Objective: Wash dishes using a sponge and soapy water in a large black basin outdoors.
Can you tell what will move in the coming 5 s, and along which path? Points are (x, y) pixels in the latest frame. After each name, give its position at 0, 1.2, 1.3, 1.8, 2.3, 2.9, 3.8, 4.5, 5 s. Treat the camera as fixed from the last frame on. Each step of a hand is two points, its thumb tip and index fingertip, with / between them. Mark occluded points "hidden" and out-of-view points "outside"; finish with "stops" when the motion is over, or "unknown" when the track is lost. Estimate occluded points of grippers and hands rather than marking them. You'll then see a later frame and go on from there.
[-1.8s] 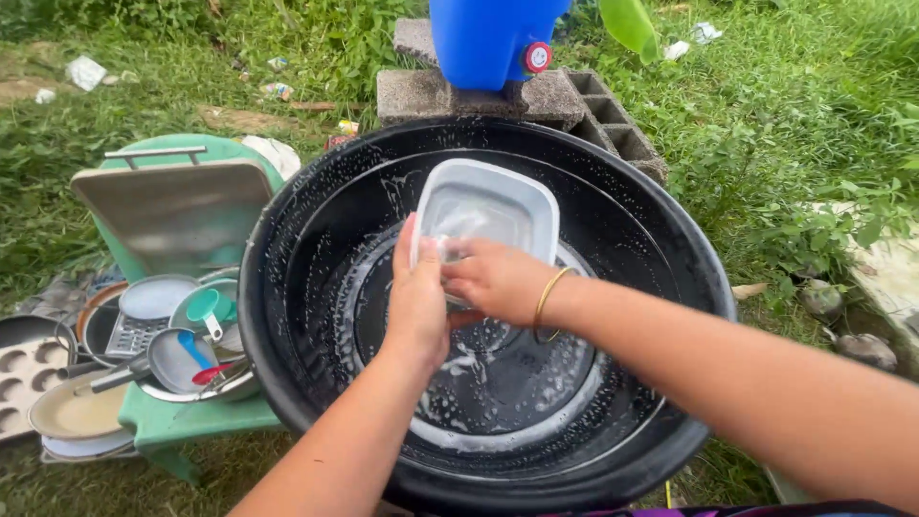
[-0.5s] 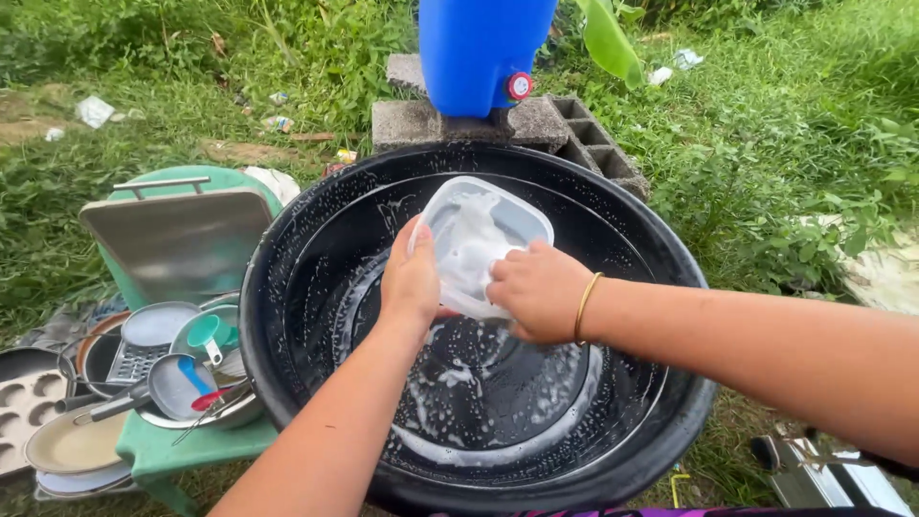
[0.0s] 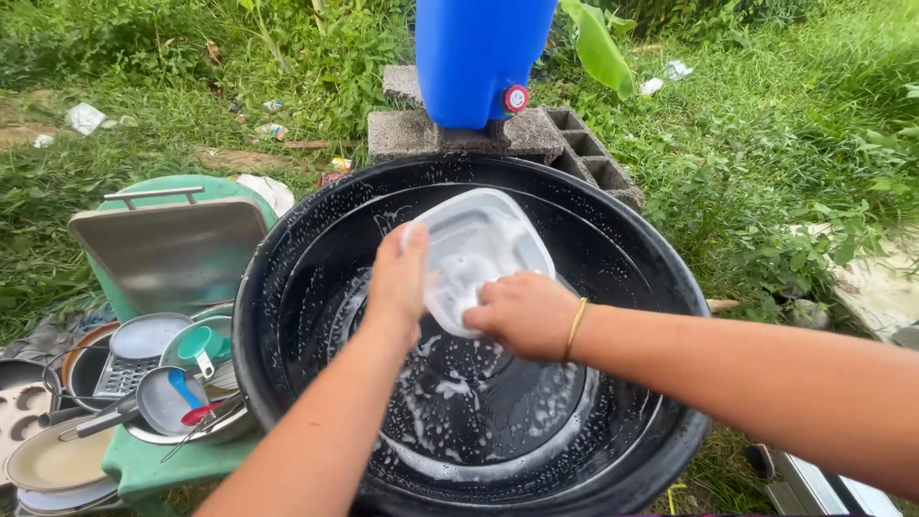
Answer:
clear square plastic container: (477, 261) (489, 268) (491, 259) (479, 272) (479, 247) (476, 268) (479, 282) (452, 267) (492, 248)
yellow-green sponge: hidden (467, 332) (492, 319) hidden hidden hidden (481, 264) (576, 173) (541, 232)
left hand: (429, 238)/(431, 233) (442, 269)/(418, 240) (443, 265)/(423, 234) (439, 252)/(441, 215) (433, 255)/(433, 231) (419, 273)/(432, 242) (452, 275)/(421, 239) (421, 295)/(426, 281) (491, 238)/(485, 237)
right hand: (490, 340)/(479, 324) (473, 342)/(467, 328) (502, 338)/(488, 324) (516, 342)/(496, 334) (504, 331)/(483, 312) (512, 343)/(490, 330) (492, 272)/(490, 261) (564, 216)/(556, 196) (549, 263)/(544, 214)

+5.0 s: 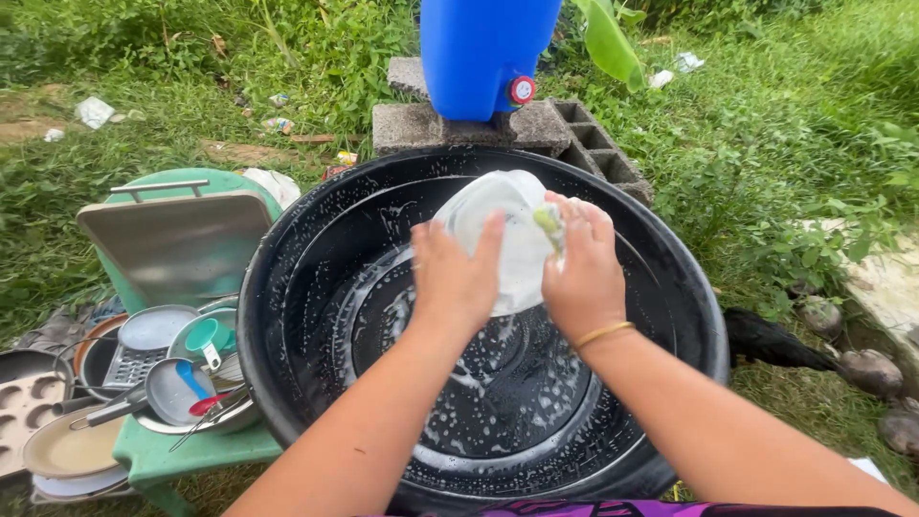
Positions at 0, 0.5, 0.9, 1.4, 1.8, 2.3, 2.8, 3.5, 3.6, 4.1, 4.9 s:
clear square plastic container: (498, 241) (500, 281) (506, 273) (508, 271) (503, 256) (503, 262) (473, 265) (488, 242) (501, 262) (513, 264) (514, 230)
yellow-green sponge: (549, 225) (520, 213) (497, 204) (505, 189) (494, 184) (478, 176) (454, 184) (524, 161) (521, 185) (536, 187) (570, 152)
left hand: (497, 231)/(491, 230) (463, 184)/(493, 212) (475, 214)/(480, 253) (479, 209)/(473, 246) (453, 213)/(456, 259) (477, 201)/(468, 247) (449, 189)/(438, 247) (407, 200)/(431, 241) (426, 221)/(446, 250) (506, 208)/(494, 239) (450, 168)/(464, 224)
right hand: (556, 257)/(552, 206) (483, 205)/(477, 173) (494, 207)/(479, 201) (513, 188)/(497, 198) (530, 183)/(496, 200) (490, 184)/(488, 189) (474, 189)/(467, 174) (535, 149)/(501, 157) (528, 170)/(503, 176) (532, 183)/(506, 181) (578, 148)/(537, 147)

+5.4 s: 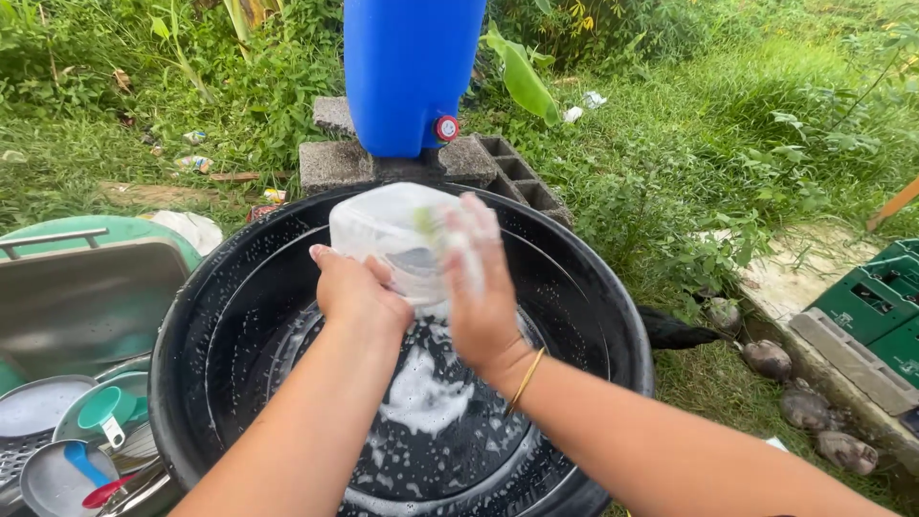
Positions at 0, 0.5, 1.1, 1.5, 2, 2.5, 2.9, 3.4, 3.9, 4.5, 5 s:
clear square plastic container: (395, 244) (447, 276) (407, 274) (432, 285) (439, 255) (418, 251) (471, 325) stops
yellow-green sponge: (435, 230) (446, 203) (428, 255) (407, 214) (464, 202) (483, 276) (525, 334) (450, 373) (368, 353) (365, 361) (383, 364)
blue measuring spoon: (85, 464) (85, 464) (85, 464) (85, 464) (85, 464) (85, 464) (85, 464) (85, 464) (85, 464) (95, 461) (39, 299)
small oval metal pan: (67, 480) (67, 480) (67, 480) (67, 480) (67, 480) (67, 480) (67, 480) (67, 480) (7, 493) (59, 474) outside
red measuring spoon: (105, 493) (105, 493) (105, 493) (105, 493) (105, 493) (105, 493) (105, 493) (105, 493) (105, 493) (148, 484) (74, 434)
left hand: (315, 251)/(355, 242) (368, 212)/(401, 256) (319, 229)/(356, 264) (357, 219)/(395, 253) (373, 204)/(397, 259) (454, 283)/(418, 300) (454, 375)/(448, 332) (39, 469)/(37, 479) (26, 475)/(12, 450) (44, 461)/(48, 467) outside
right hand: (455, 249)/(451, 210) (443, 203)/(422, 196) (453, 262)/(443, 235) (427, 222)/(413, 195) (457, 173)/(424, 190) (478, 236)/(420, 246) (509, 334)/(507, 346) (452, 336)/(436, 373) (364, 335)/(364, 341) (355, 339)/(367, 342) (389, 337)/(381, 333)

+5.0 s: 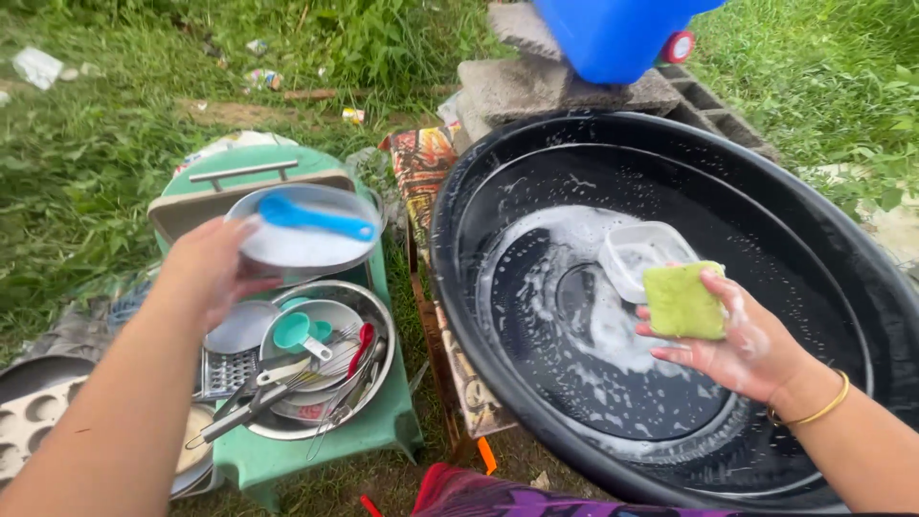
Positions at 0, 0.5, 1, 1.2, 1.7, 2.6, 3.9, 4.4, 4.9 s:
yellow-green sponge: (684, 300) (787, 315) (777, 317) (776, 315) (782, 212) (797, 159) (779, 235) (780, 244) (798, 197)
blue measuring spoon: (313, 218) (606, 324) (587, 352) (565, 355) (741, 218) (723, 179) hidden (717, 262) (735, 195)
small oval metal pan: (304, 230) (614, 321) (598, 335) stops
left hand: (258, 224)/(266, 224) (594, 287)/(594, 283) (606, 337)/(578, 332) (574, 338)/(564, 338) (769, 228)/(769, 257) (760, 206)/(737, 225) (739, 247)/(708, 271) (746, 244)/(714, 288) (756, 188)/(754, 228)
right hand: (708, 275)/(665, 268) (800, 290)/(763, 285) (790, 290)/(750, 289) (785, 287)/(747, 288) (795, 202)/(771, 173) (784, 184)/(762, 175) (777, 239)/(752, 234) (784, 256)/(746, 240) (820, 182)/(809, 153)

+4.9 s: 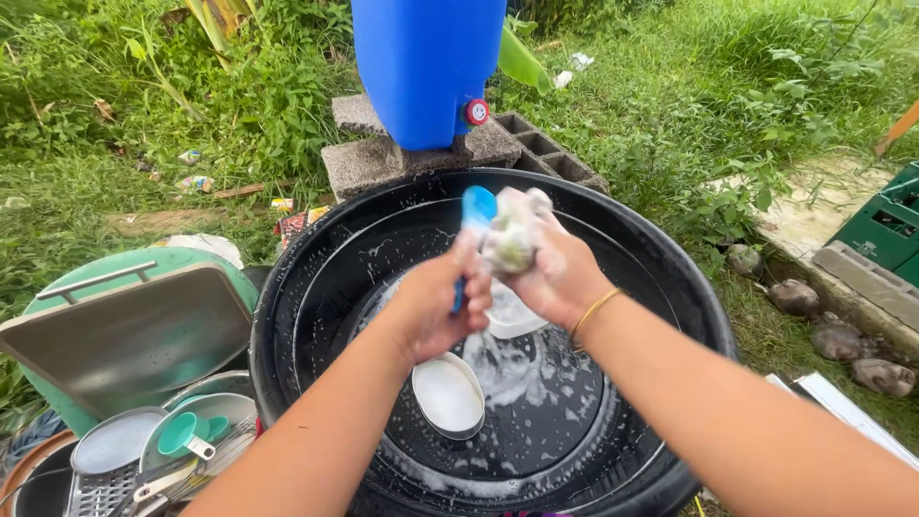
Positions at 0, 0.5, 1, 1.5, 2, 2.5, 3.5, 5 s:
yellow-green sponge: (511, 238) (502, 308) (511, 315) (515, 309) (512, 304) (555, 192) (516, 179) (555, 295)
blue measuring spoon: (470, 244) (450, 216) (436, 220) (433, 218) (464, 231) (488, 266) (499, 223) (508, 258)
left hand: (466, 238)/(468, 274) (435, 198)/(447, 248) (428, 203)/(440, 258) (426, 204)/(445, 257) (452, 217)/(495, 252) (483, 273)/(493, 288) (499, 259)/(509, 282) (468, 259)/(474, 259)
right hand: (521, 223)/(508, 201) (491, 263)/(475, 266) (478, 275)/(466, 284) (485, 269)/(469, 270) (484, 267)/(477, 267) (545, 166)/(529, 156) (497, 198)/(483, 157) (543, 278)/(538, 291)

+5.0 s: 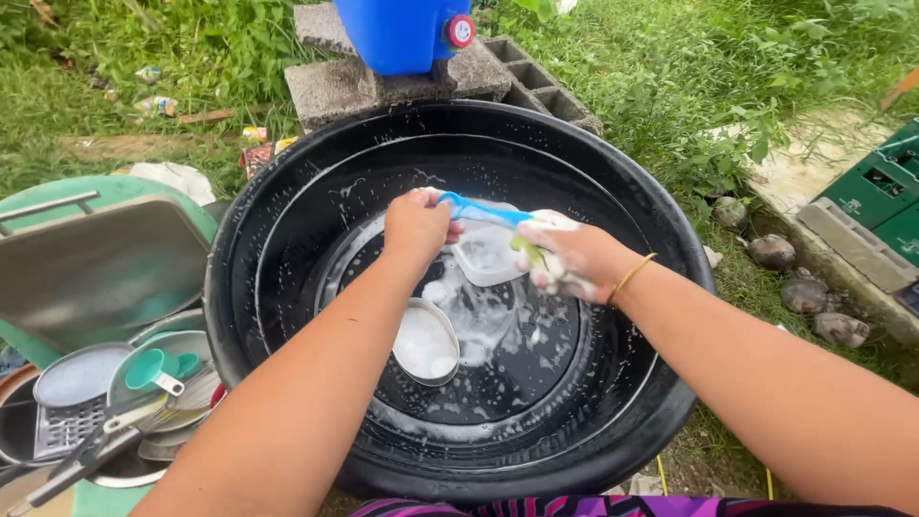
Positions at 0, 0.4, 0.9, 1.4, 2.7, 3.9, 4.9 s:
yellow-green sponge: (536, 250) (571, 261) (570, 301) (494, 239) hidden hidden (482, 251)
blue measuring spoon: (482, 211) (554, 253) stops
small oval metal pan: (425, 342) (430, 339) (431, 336) (482, 211) (483, 253) (488, 193) (474, 232)
left hand: (447, 207)/(453, 207) (453, 349)/(423, 325) (417, 311)/(378, 295) (446, 202)/(447, 194) (450, 222)/(448, 209) (425, 176)/(437, 179) (418, 184)/(423, 194)
right hand: (524, 232)/(518, 245) (552, 238)/(547, 244) (553, 281)/(545, 287) (490, 235)/(490, 224) (486, 247)/(494, 236) (449, 238)/(457, 237) (486, 270)/(502, 265)

